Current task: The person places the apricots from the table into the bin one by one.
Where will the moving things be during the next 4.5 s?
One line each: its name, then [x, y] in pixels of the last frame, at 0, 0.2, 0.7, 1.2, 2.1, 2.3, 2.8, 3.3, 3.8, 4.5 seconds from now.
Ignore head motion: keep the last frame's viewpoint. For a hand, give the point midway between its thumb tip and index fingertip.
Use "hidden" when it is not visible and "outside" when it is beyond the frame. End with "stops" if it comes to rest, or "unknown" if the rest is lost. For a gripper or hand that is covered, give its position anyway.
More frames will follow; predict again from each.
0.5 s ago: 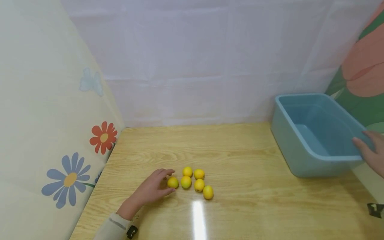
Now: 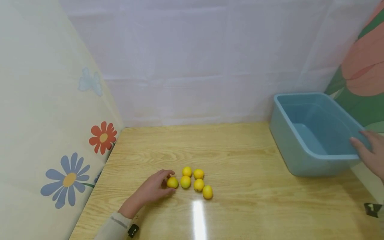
blue plastic bin: [315, 134] [314, 134] [313, 133] [305, 133] [288, 135] [285, 135] [278, 136] [271, 138] [267, 139] [264, 139]
yellow apricot: [172, 183] [173, 183] [174, 181] [174, 175] [176, 172] [179, 170] [187, 164] [194, 154] [207, 142] [226, 126]
left hand: [169, 182] [169, 184] [170, 182] [170, 175] [172, 172] [175, 170] [182, 164] [190, 154] [203, 142] [222, 129]
right hand: [354, 132] [352, 133] [348, 133] [338, 135] [315, 138] [311, 138] [303, 141] [295, 143] [291, 143] [288, 145]

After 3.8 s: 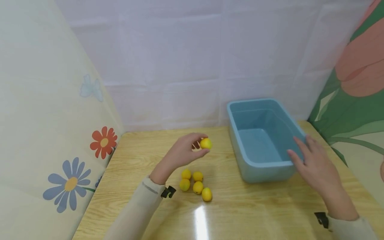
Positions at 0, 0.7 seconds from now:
yellow apricot: [206, 144] [224, 129]
left hand: [202, 144] [220, 131]

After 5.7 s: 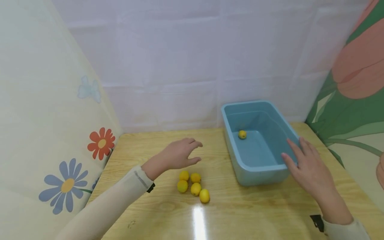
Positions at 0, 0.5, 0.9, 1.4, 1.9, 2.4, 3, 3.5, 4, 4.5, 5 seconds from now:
yellow apricot: [184, 175] [184, 175] [184, 175] [184, 175] [184, 177] [183, 176] [186, 164] [190, 156] [199, 149] [206, 140] [216, 131]
left hand: [195, 153] [186, 164] [182, 168] [180, 173] [179, 176] [179, 176] [181, 164] [186, 155] [195, 149] [202, 140] [211, 131]

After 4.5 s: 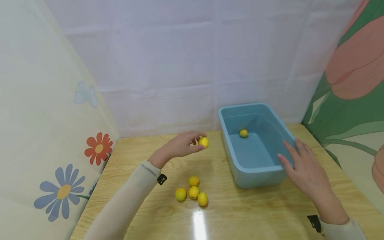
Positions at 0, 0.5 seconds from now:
yellow apricot: [203, 143] [213, 133]
left hand: [199, 143] [208, 134]

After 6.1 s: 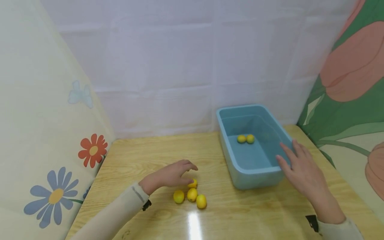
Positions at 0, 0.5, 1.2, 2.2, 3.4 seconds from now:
yellow apricot: [193, 183] [193, 183] [193, 183] [195, 170] [207, 137]
left hand: [189, 175] [186, 181] [187, 184] [189, 171] [202, 139]

